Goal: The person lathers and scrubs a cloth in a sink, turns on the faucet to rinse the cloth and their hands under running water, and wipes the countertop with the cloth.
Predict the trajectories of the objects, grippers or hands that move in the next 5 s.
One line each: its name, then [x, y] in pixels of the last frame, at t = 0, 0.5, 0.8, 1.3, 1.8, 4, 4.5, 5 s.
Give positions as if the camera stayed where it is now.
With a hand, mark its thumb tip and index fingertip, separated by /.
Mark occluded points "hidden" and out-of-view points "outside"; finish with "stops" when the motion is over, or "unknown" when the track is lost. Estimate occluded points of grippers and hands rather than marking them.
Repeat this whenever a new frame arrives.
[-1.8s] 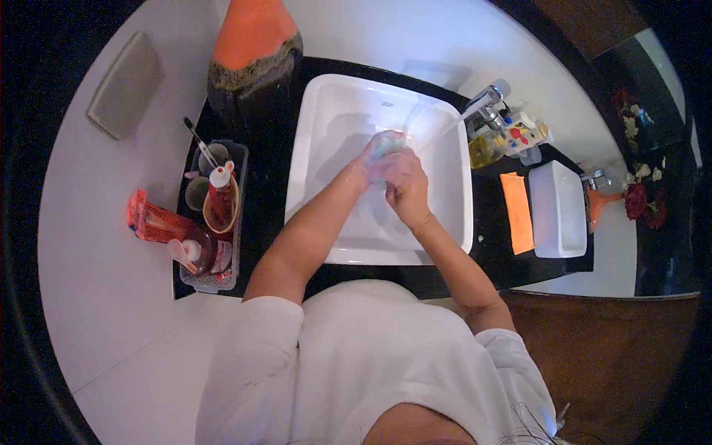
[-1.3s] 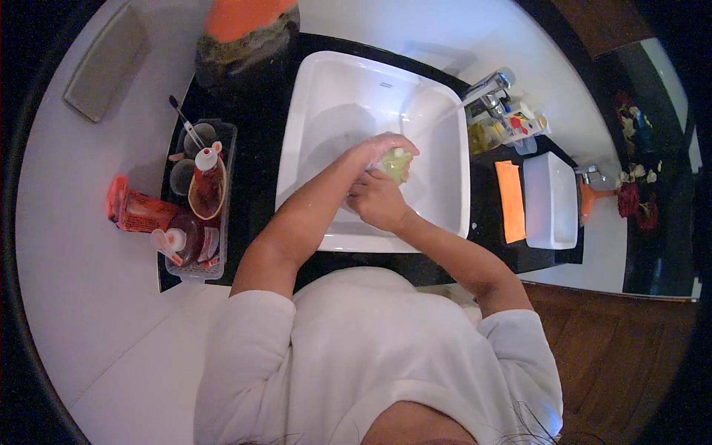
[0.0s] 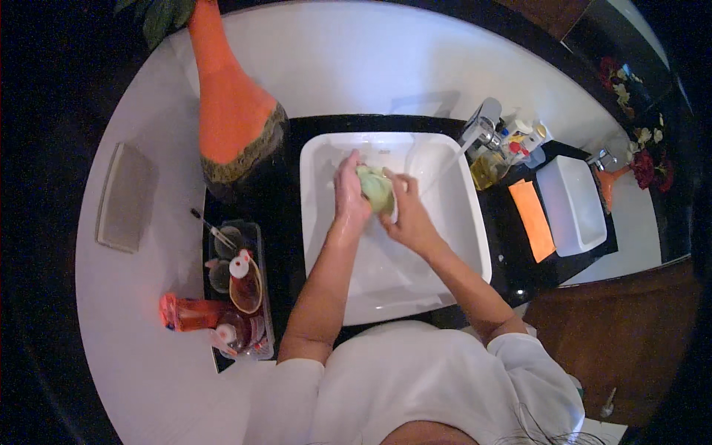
light green cloth: [376, 188] [445, 109] [402, 106] [319, 93] [284, 166] [266, 193] [281, 214] [298, 297]
left hand: [355, 151]/[363, 160] [413, 218]/[406, 204] [407, 229]/[403, 213] [411, 214]/[403, 202] [400, 215]/[394, 211] [402, 244]/[400, 233] [413, 279]/[421, 259] [443, 346]/[450, 329]
right hand: [392, 208]/[396, 174] [433, 102]/[447, 109] [380, 107]/[385, 111] [307, 98]/[307, 91] [289, 175]/[291, 150] [273, 214]/[270, 204] [280, 239]/[280, 232] [307, 347]/[291, 329]

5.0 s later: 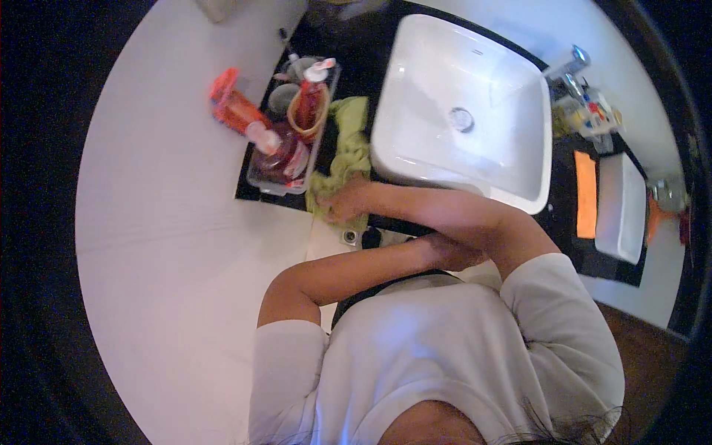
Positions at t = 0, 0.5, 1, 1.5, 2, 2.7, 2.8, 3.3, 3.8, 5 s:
light green cloth: [343, 159] [464, 215] [545, 223] [524, 120] [542, 143] [524, 171] [530, 168] [519, 107] [519, 118] [351, 202]
left hand: [474, 257]/[485, 243] [505, 274]/[511, 277] [456, 152]/[458, 135] [440, 155]/[436, 133] [435, 156]/[433, 135] [436, 157]/[435, 138] [435, 158]/[435, 139] [434, 158]/[435, 139] [438, 155]/[434, 137] [330, 157]/[321, 140]
right hand: [334, 214]/[323, 192] [483, 247]/[476, 237] [546, 210]/[559, 219] [516, 119]/[526, 111] [545, 142]/[553, 126] [525, 161]/[521, 146] [533, 155]/[534, 141] [519, 97]/[518, 94] [509, 116]/[505, 104] [365, 223]/[347, 220]

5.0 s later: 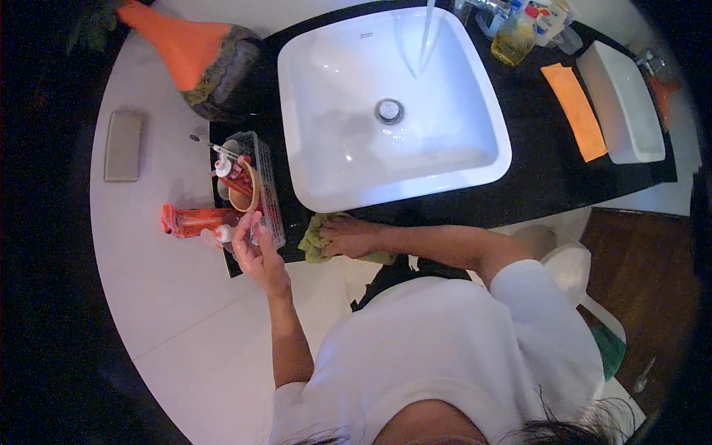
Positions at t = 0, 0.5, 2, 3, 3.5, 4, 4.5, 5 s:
light green cloth: [325, 238] [318, 215] [443, 158] [411, 90] [413, 84] [411, 86] [394, 83] [388, 81]
left hand: [263, 226]/[251, 216] [251, 244]/[238, 236] [302, 191]/[298, 177] [402, 78]/[397, 69] [406, 70]/[409, 49] [395, 48]/[397, 37] [364, 26]/[365, 10] [340, 61]/[332, 51]
right hand: [345, 251]/[328, 255] [317, 199]/[311, 201] [461, 180]/[446, 166] [411, 48]/[415, 43] [415, 78]/[412, 70] [429, 62]/[426, 51] [416, 72]/[411, 62] [436, 54]/[441, 50]

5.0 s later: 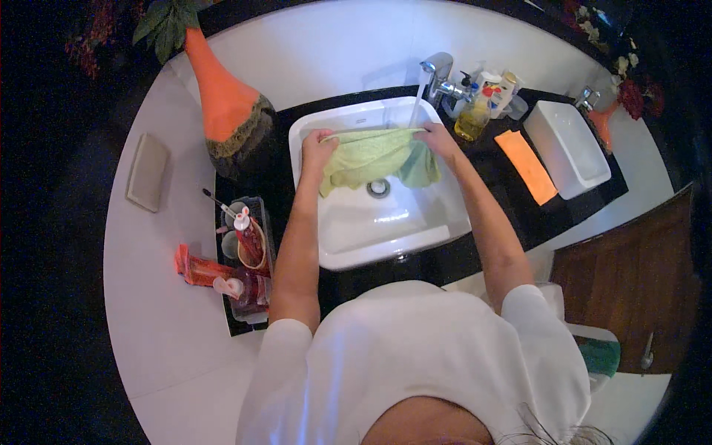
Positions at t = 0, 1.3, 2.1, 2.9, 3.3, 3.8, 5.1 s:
light green cloth: [376, 159] [377, 165] [389, 149] [380, 135] [388, 101] [394, 141] [366, 148]
left hand: [338, 140]/[331, 131] [371, 139]/[383, 138] [376, 139]/[375, 138] [363, 97]/[383, 104] [386, 50]/[403, 63] [389, 103]/[407, 112] [365, 138]/[381, 135]
right hand: [415, 135]/[418, 131] [394, 156]/[399, 144] [404, 128]/[410, 125] [406, 173]/[400, 168] [438, 151]/[436, 148] [420, 132]/[411, 149] [360, 141]/[371, 144]

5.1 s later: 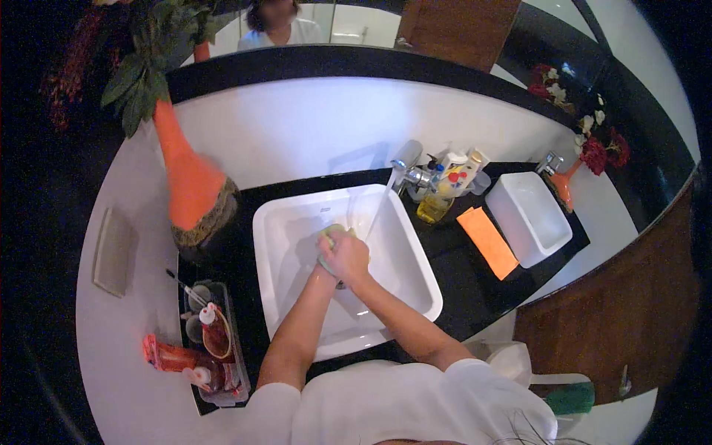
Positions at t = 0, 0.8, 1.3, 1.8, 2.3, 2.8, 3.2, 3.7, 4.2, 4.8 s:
light green cloth: [332, 239] [346, 239] [354, 239] [332, 242] [358, 241] [356, 264] [384, 215] [351, 263] [353, 253] [362, 254]
left hand: [331, 227]/[347, 225] [332, 224]/[351, 229] [337, 220]/[356, 219] [319, 230]/[337, 231] [340, 220]/[349, 221] [366, 232]/[362, 203] [374, 229]/[370, 212] [360, 241]/[350, 233] [353, 231]/[347, 232] [359, 229]/[354, 225]
right hand: [327, 235]/[337, 236] [342, 237]/[350, 234] [362, 219]/[364, 223] [311, 257]/[311, 247] [374, 223]/[383, 225] [366, 236]/[365, 214] [408, 178]/[409, 156] [376, 236]/[380, 228] [361, 230]/[367, 227] [368, 230]/[373, 221]

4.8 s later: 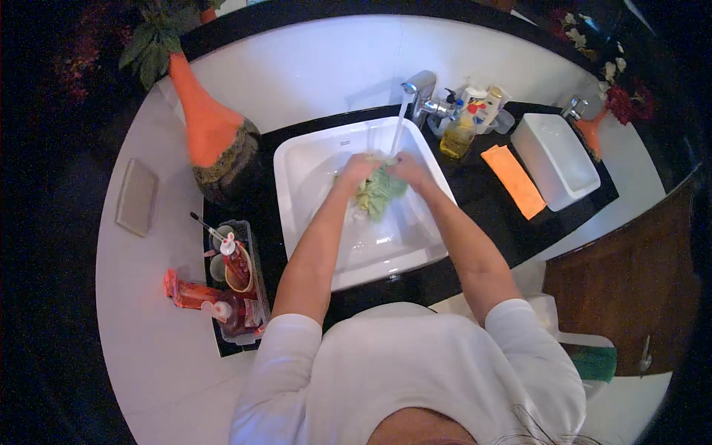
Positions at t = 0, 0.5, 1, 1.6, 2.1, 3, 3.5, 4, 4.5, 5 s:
light green cloth: [379, 187] [384, 150] [370, 139] [369, 182] [367, 175] [382, 162] [379, 161] [379, 168] [386, 171] [381, 160]
left hand: [373, 161]/[369, 158] [390, 108]/[363, 81] [363, 52]/[359, 53] [338, 175]/[328, 184] [354, 164]/[344, 169] [352, 146]/[372, 138] [357, 143]/[371, 145] [388, 163]/[391, 167] [384, 156]/[395, 163] [369, 165]/[362, 149]
right hand: [384, 163]/[388, 154] [410, 84]/[402, 77] [372, 158]/[366, 136] [388, 172]/[385, 162] [387, 171]/[382, 162] [398, 172]/[403, 161] [394, 147]/[391, 137] [371, 185]/[364, 186] [383, 146]/[381, 145] [398, 147]/[391, 150]

